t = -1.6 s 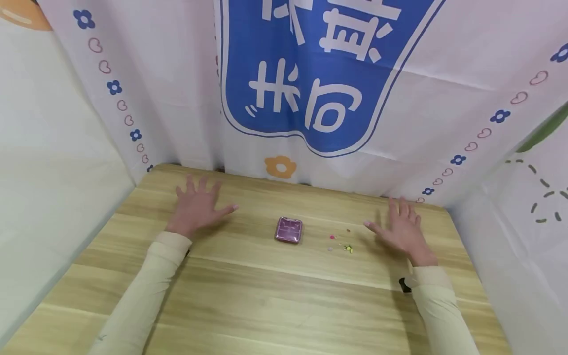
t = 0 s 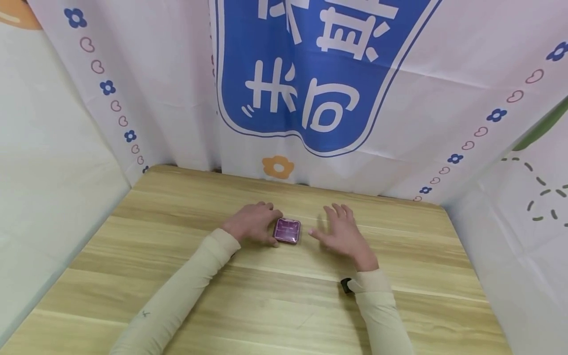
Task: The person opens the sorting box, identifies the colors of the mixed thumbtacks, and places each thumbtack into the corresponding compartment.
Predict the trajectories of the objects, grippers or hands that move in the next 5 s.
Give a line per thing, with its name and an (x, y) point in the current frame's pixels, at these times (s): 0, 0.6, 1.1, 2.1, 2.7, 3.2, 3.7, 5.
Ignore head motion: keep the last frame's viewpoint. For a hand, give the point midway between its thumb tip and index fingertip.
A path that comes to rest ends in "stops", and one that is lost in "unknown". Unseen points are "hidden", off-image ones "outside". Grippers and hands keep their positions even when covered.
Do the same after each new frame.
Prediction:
purple sorting box with clear lid: (287, 231) (287, 230) (288, 231) (294, 223) (296, 226) (303, 236) (303, 233) (293, 234)
left hand: (272, 232) (276, 233) (277, 234) (293, 229) (293, 231) (294, 233) (293, 229) (278, 238)
right hand: (310, 218) (292, 228) (287, 227) (289, 227) (294, 227) (309, 221) (308, 216) (290, 240)

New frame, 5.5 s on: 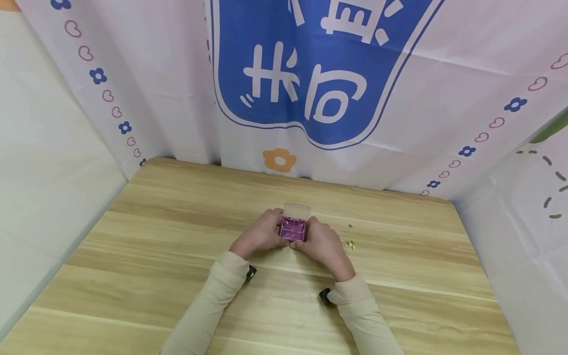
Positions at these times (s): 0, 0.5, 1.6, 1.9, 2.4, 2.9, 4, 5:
bronze thumbtack: (351, 226) (351, 226) (351, 226) (351, 226) (348, 227) (349, 226) (321, 217) (285, 224)
right hand: (292, 238) (291, 237) (350, 213) (343, 220) (339, 226) (342, 225) (314, 217) (279, 226)

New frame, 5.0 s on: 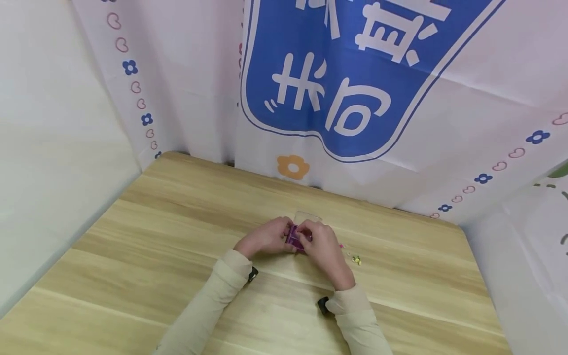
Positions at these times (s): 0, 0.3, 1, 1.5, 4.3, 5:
pink thumbtack: (341, 246) (341, 246) hidden hidden (344, 238) (343, 225)
right hand: (290, 232) (290, 233) (292, 228) (294, 228) (338, 235) (336, 225)

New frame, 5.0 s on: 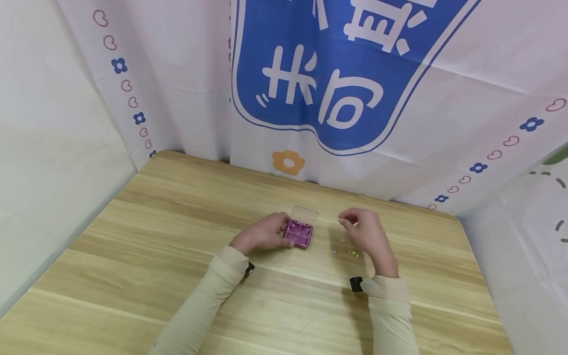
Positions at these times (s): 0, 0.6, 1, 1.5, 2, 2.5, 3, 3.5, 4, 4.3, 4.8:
pink thumbtack: (339, 219) (318, 221) (301, 224) (293, 225) (292, 225) hidden hidden hidden hidden hidden hidden
right hand: (332, 219) (311, 222) (295, 226) (287, 226) (288, 225) (289, 226) (300, 223) (328, 217) (337, 223) (335, 238) (334, 241)

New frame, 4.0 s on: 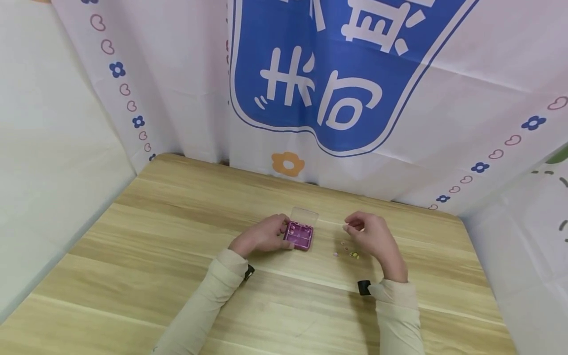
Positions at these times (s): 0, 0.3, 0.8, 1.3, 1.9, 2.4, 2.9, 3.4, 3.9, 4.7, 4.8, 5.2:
white thumbtack: hidden (344, 243) (342, 242) (347, 233) (342, 227) (325, 228) (299, 231) (291, 237) (291, 236) hidden hidden hidden
right hand: (337, 225) (336, 239) (334, 243) (338, 235) (335, 230) (318, 229) (291, 234) (283, 238) (284, 237) (323, 239) (332, 242) (330, 251)

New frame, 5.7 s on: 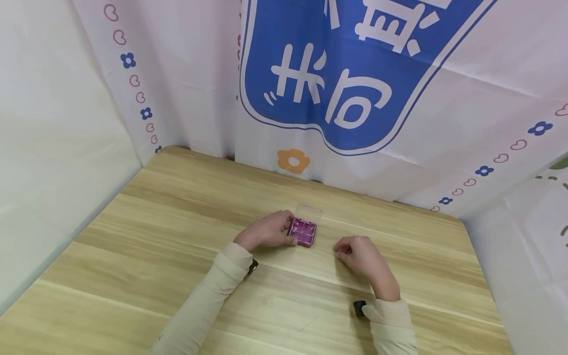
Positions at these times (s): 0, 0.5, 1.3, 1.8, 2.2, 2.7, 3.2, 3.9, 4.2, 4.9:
pale lilac thumbtack: (336, 250) (337, 250) (338, 250) (346, 235) (332, 232) (304, 229) (296, 232) (296, 233) (296, 233) hidden
right hand: (327, 253) (328, 251) (330, 250) (337, 234) (324, 233) (296, 231) (288, 232) (287, 231) (289, 231) (339, 230)

